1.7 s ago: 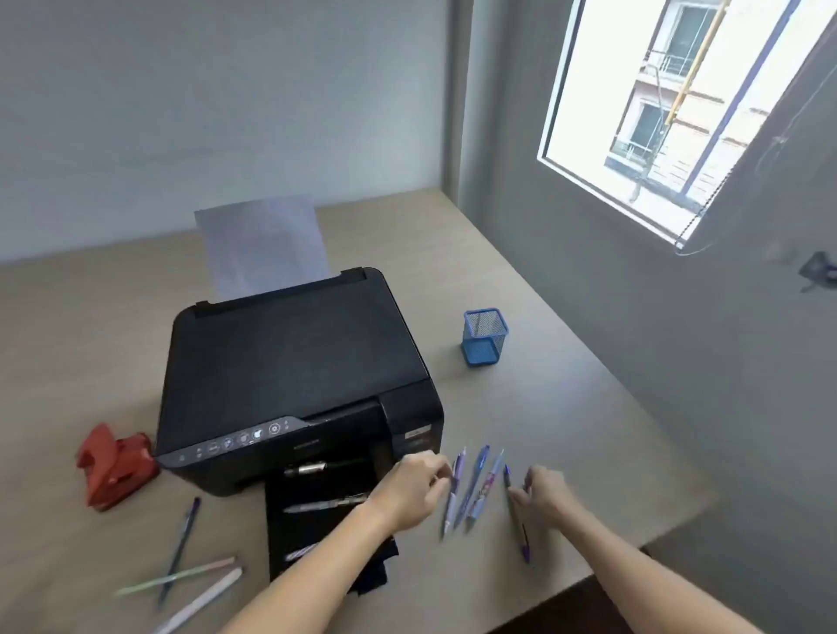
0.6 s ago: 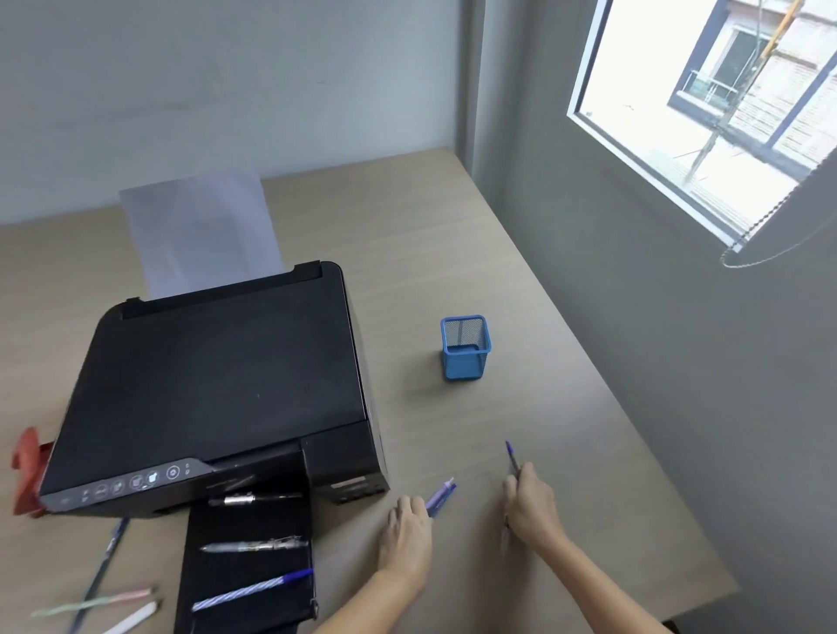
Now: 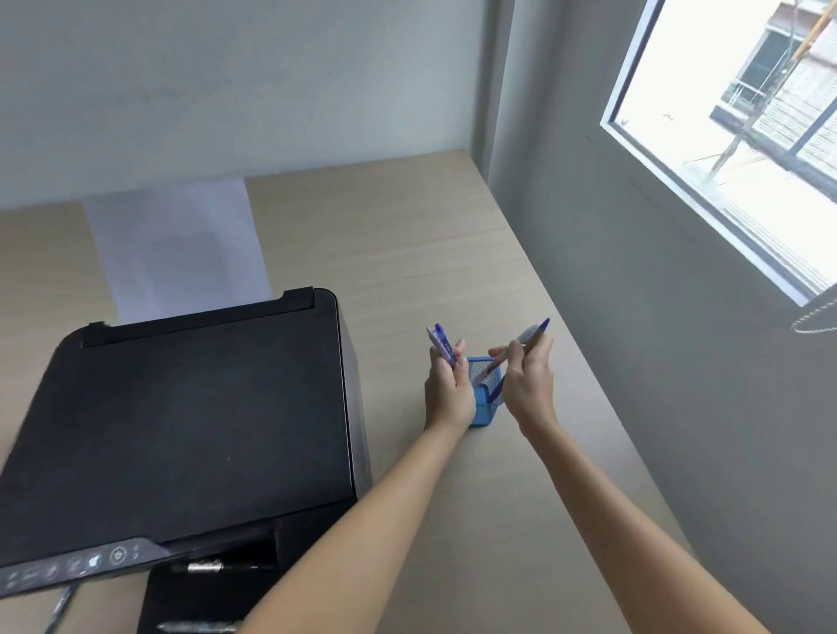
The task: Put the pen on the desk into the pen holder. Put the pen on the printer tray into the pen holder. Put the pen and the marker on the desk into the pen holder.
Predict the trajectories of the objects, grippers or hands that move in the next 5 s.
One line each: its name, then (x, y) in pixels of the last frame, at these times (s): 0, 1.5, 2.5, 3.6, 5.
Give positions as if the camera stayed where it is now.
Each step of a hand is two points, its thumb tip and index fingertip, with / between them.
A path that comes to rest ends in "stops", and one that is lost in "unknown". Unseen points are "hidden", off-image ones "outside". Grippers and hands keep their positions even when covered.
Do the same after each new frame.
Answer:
bunch of blue and white pens: (446, 352) (477, 368) (477, 368) (477, 368) hidden
dark pen with blue tip: (519, 358) (488, 381) (488, 381) (488, 381) hidden
striped pen with blue cap: hidden outside (253, 556) (468, 377) hidden
black and silver pen: (220, 566) (220, 566) (232, 601) hidden hidden
clear gray pen: (203, 626) (203, 626) outside (518, 385) hidden
left hand: (460, 353)/(454, 340) outside outside/(185, 617) (446, 393)/(451, 387) outside
right hand: (517, 343)/(516, 345) outside outside (547, 370)/(534, 373) outside

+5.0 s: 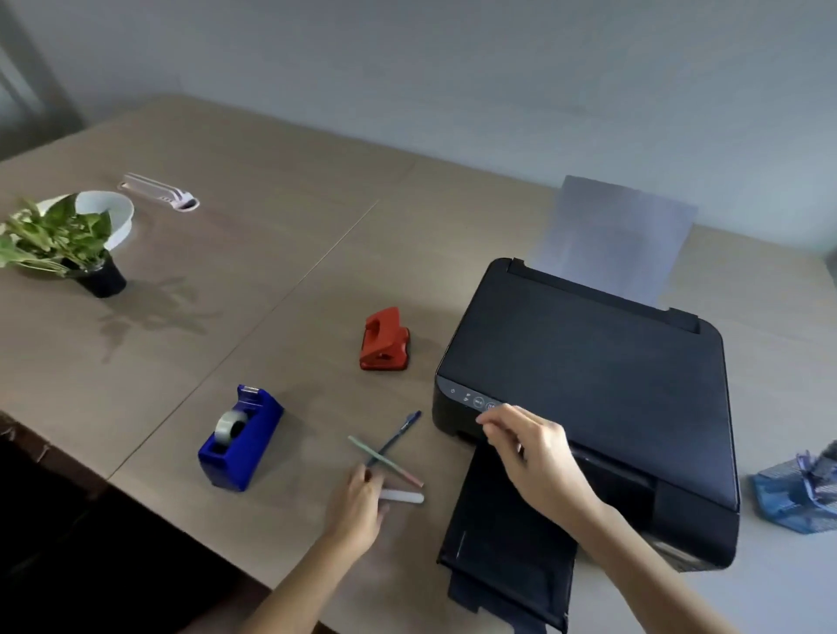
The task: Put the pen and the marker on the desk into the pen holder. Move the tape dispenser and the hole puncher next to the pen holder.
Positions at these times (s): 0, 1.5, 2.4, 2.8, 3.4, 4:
pastel green and pink pen: (386, 461) (517, 417) outside outside hidden hidden
white marker: (388, 494) (371, 431) outside outside outside hidden
slim dark blue pen: (392, 439) (376, 431) (830, 443) (823, 485) hidden hidden
left hand: (387, 501)/(385, 477) (365, 456)/(365, 460) outside outside outside (327, 426)/(314, 410)
right hand: (489, 425)/(480, 427) (534, 470)/(532, 472) outside outside outside (490, 368)/(481, 366)

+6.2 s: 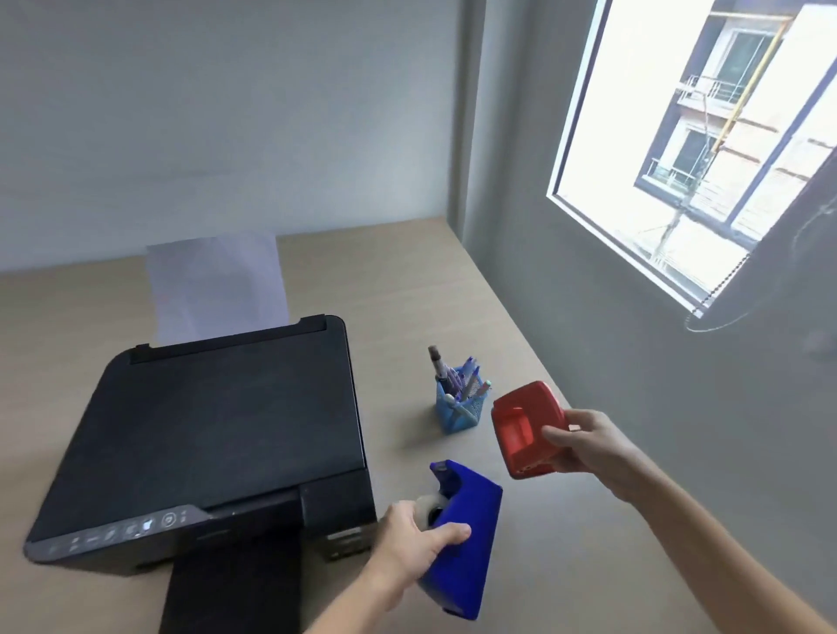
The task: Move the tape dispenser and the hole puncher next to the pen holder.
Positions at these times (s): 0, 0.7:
blue tape dispenser: (460, 536) (456, 494)
red hole puncher: (530, 430) (505, 457)
left hand: (471, 535)/(460, 526) (476, 483)/(442, 472)
right hand: (542, 432)/(535, 429) (520, 461)/(516, 461)

